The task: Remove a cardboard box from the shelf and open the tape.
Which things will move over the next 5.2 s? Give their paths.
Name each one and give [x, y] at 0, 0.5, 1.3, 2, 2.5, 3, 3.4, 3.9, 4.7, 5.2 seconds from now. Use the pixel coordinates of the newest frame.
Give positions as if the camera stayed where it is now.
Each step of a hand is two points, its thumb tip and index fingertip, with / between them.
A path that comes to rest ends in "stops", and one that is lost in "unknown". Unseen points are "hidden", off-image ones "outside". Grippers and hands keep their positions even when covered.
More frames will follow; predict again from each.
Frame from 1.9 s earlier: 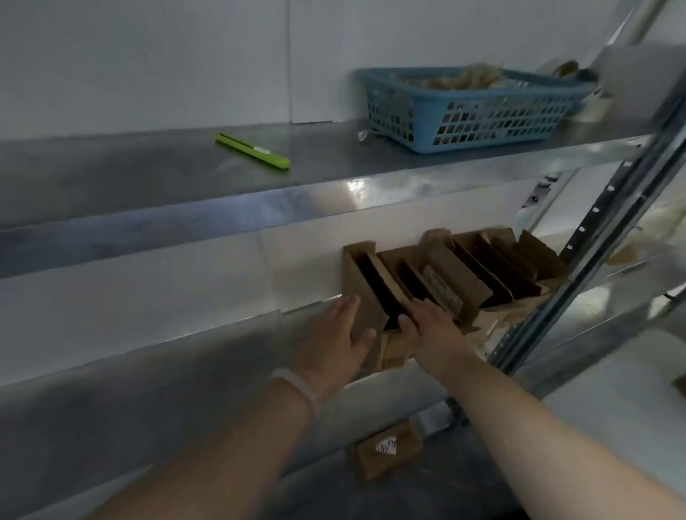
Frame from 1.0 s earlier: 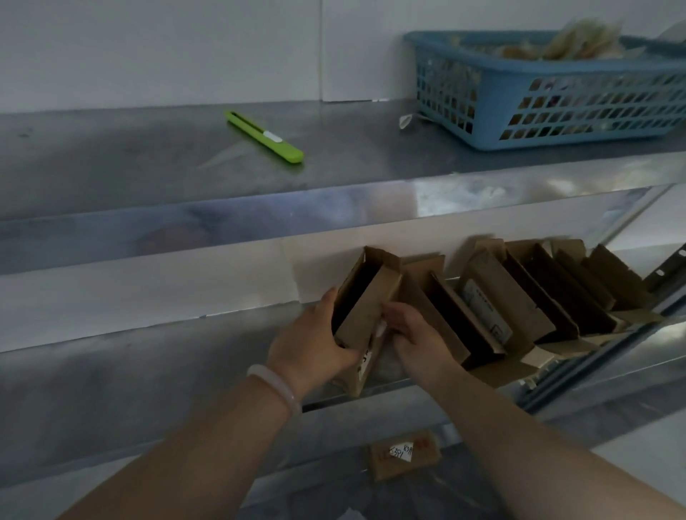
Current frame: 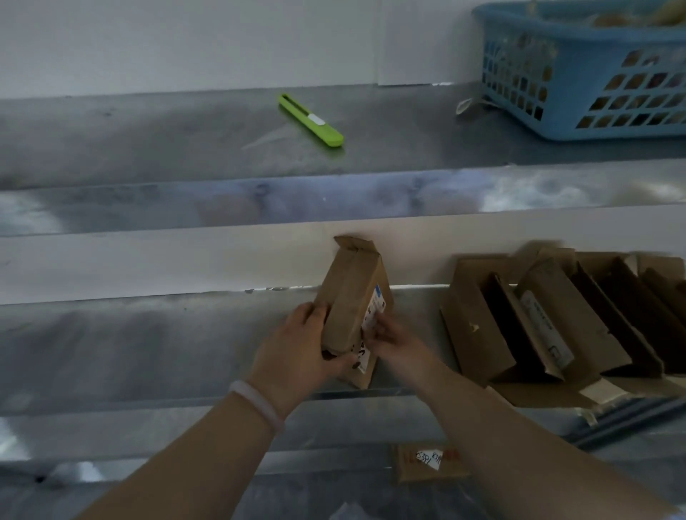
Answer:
small cardboard box with shipping label: [354, 311] [353, 325] [315, 318] [339, 320] [334, 321] [333, 321] stops
left hand: [358, 352]/[330, 301] [309, 352]/[311, 330] [278, 322]/[277, 313] [307, 323]/[303, 322] [286, 320]/[287, 328] [283, 319]/[288, 328] [272, 306]/[277, 311] [278, 322]/[283, 302] [272, 305]/[280, 296] [279, 304]/[281, 297]
right hand: [361, 332]/[361, 316] [373, 321]/[385, 304] [318, 343]/[302, 296] [335, 327]/[317, 282] [329, 339]/[311, 300] [328, 336]/[310, 298] [329, 344]/[310, 304] stops

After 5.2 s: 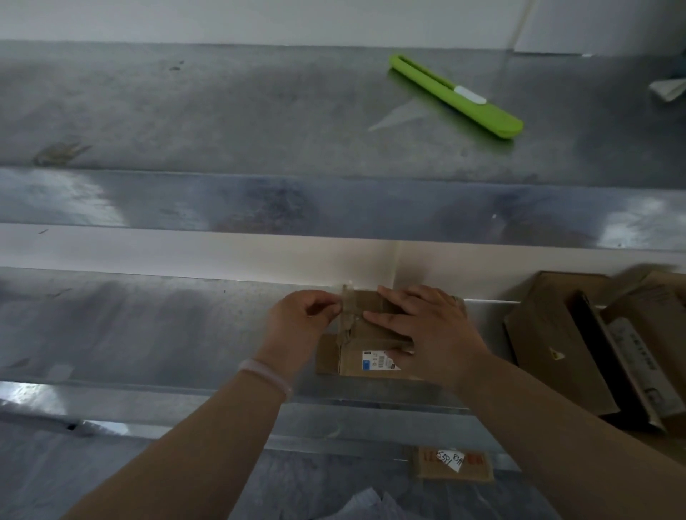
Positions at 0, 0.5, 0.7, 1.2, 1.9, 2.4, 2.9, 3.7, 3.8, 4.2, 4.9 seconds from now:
strip of packing tape: [347, 309] [346, 309] [344, 310] [345, 312] [352, 316] [353, 319] [348, 321] [364, 303] [370, 301] [384, 308] [391, 315]
left hand: [338, 306]/[342, 300] [320, 281]/[328, 288] [338, 292]/[337, 306] [342, 299]/[342, 297] [338, 300]/[340, 308] [340, 310]/[340, 321] [344, 311]/[337, 311] [357, 300]/[360, 295] [362, 301]/[364, 295] [379, 310]/[382, 300] [393, 307]/[366, 301]
right hand: [388, 359]/[369, 314] [387, 358]/[369, 313] [388, 359]/[368, 313] [388, 359]/[369, 317] [389, 364]/[367, 320] [388, 367]/[367, 322] [386, 365]/[364, 319] [377, 334]/[367, 308] [381, 316]/[379, 292] [394, 304]/[391, 308] [399, 312]/[402, 309]

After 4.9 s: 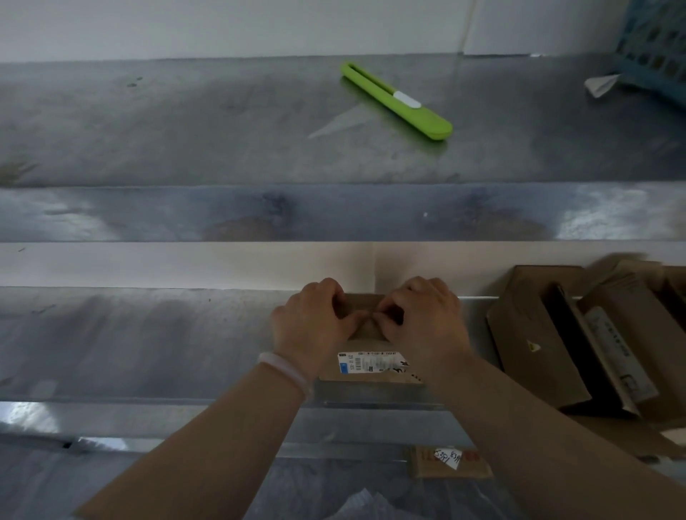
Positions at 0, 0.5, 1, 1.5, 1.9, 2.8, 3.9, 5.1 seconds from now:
small cardboard box with shipping label: [369, 339] [380, 339] [381, 337] [381, 338] [382, 337] [379, 337] [379, 334] [382, 342]
strip of packing tape: [368, 315] [411, 320] [429, 327] [432, 331] [431, 328] [434, 330] [437, 325] [438, 312]
left hand: [369, 307]/[343, 303] [381, 300]/[384, 297] [414, 320]/[417, 292] [412, 322]/[415, 296] [413, 322]/[416, 294] [414, 323]/[417, 293] [416, 319]/[419, 288] [418, 334]/[418, 307]
right hand: [376, 312]/[380, 309] [442, 326]/[429, 323] [444, 337]/[432, 339] [444, 332]/[437, 339] [444, 323]/[440, 335] [445, 338]/[446, 342] [444, 344]/[451, 349] [455, 300]/[456, 308]

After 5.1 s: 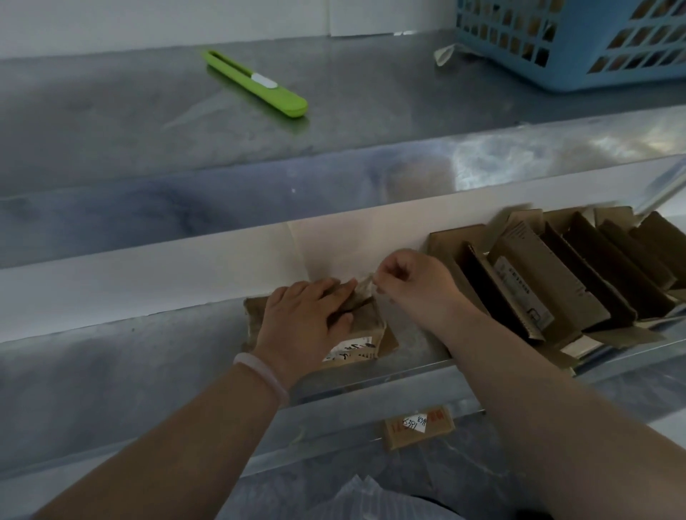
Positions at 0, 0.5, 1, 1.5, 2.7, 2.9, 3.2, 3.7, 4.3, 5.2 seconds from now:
small cardboard box with shipping label: [318, 329] [321, 327] [327, 328] [329, 327] [318, 345] [313, 345] [314, 343] [315, 344] [310, 344] [301, 344]
strip of packing tape: [364, 288] [360, 283] [363, 277] [354, 267] [346, 313] [348, 306] [350, 306] [315, 292] [309, 315] [315, 314]
left hand: [349, 313]/[348, 288] [371, 290]/[359, 271] [363, 274]/[354, 287] [341, 268]/[341, 283] [353, 292]/[351, 298] [353, 291]/[348, 294] [346, 282]/[344, 289] [299, 270]/[309, 273] [320, 316]/[309, 298] [323, 314]/[318, 298]
right hand: [378, 274]/[379, 281] [368, 277]/[368, 279] [370, 290]/[379, 276] [370, 294]/[370, 276] [343, 339]/[348, 303] [349, 335]/[356, 300] [352, 331]/[358, 303] [351, 330]/[352, 302] [348, 326]/[337, 304] [337, 337]/[331, 318]

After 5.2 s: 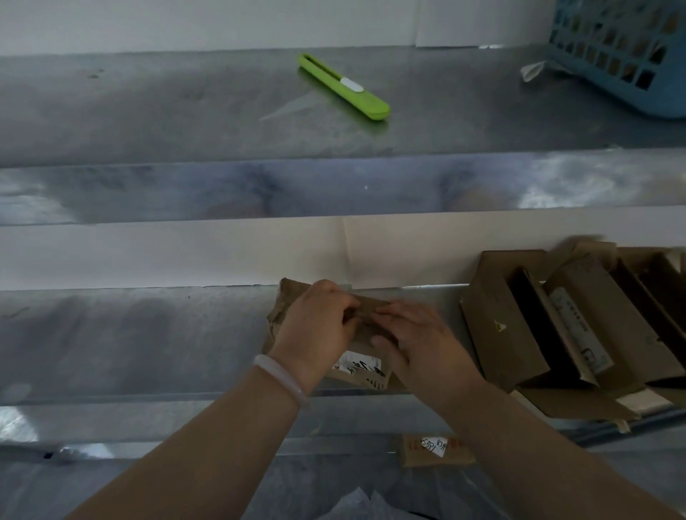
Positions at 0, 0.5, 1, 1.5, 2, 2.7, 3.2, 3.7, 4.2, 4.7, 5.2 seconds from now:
small cardboard box with shipping label: [338, 338] [340, 336] [338, 336] [335, 335] [335, 335] [329, 334] [329, 334] [326, 334] [321, 334] stops
strip of packing tape: [355, 312] [298, 298] [326, 309] [308, 304] [304, 302] [280, 292] [272, 291] [272, 294] [270, 303] [271, 306] [267, 301]
left hand: [362, 313]/[360, 297] [289, 285]/[297, 282] [343, 318]/[332, 303] [300, 298]/[301, 309] [307, 294]/[301, 307] [295, 298]/[273, 293] [266, 293]/[265, 299] [262, 296]/[276, 284] [261, 298]/[265, 296] [266, 309]/[273, 303] [261, 306]/[275, 302]
right hand: [373, 338]/[370, 319] [369, 348]/[372, 321] [354, 348]/[357, 320] [354, 345]/[354, 321] [353, 345]/[353, 321] [353, 343]/[354, 321] [354, 344]/[354, 322] [327, 341]/[334, 299] [314, 340]/[311, 304] stops

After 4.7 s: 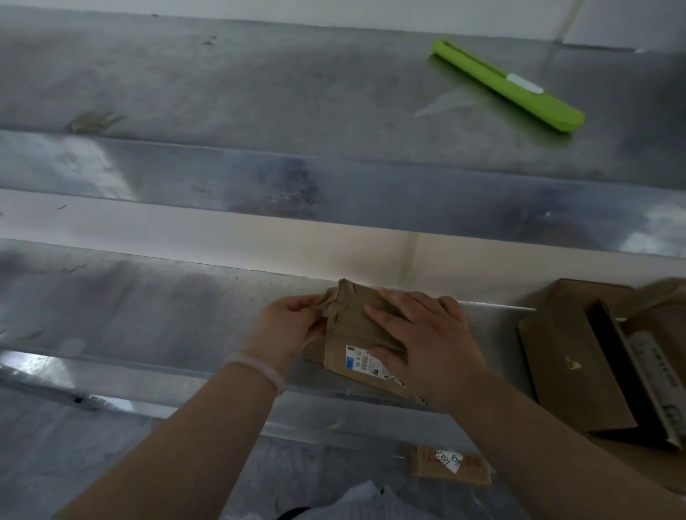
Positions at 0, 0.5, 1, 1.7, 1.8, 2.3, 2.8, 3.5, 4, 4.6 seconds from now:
strip of packing tape: [328, 303] [322, 297] [329, 298] [330, 311] [330, 313] [330, 315] [290, 309] [287, 315] [292, 315] [265, 308]
left hand: [323, 306]/[330, 301] [317, 302]/[330, 300] [321, 290]/[328, 298] [322, 310]/[326, 310] [323, 306]/[330, 308] [328, 307]/[331, 309] [283, 282]/[280, 283] [275, 317]/[274, 326] [274, 330]/[278, 333] [255, 332]/[245, 327]

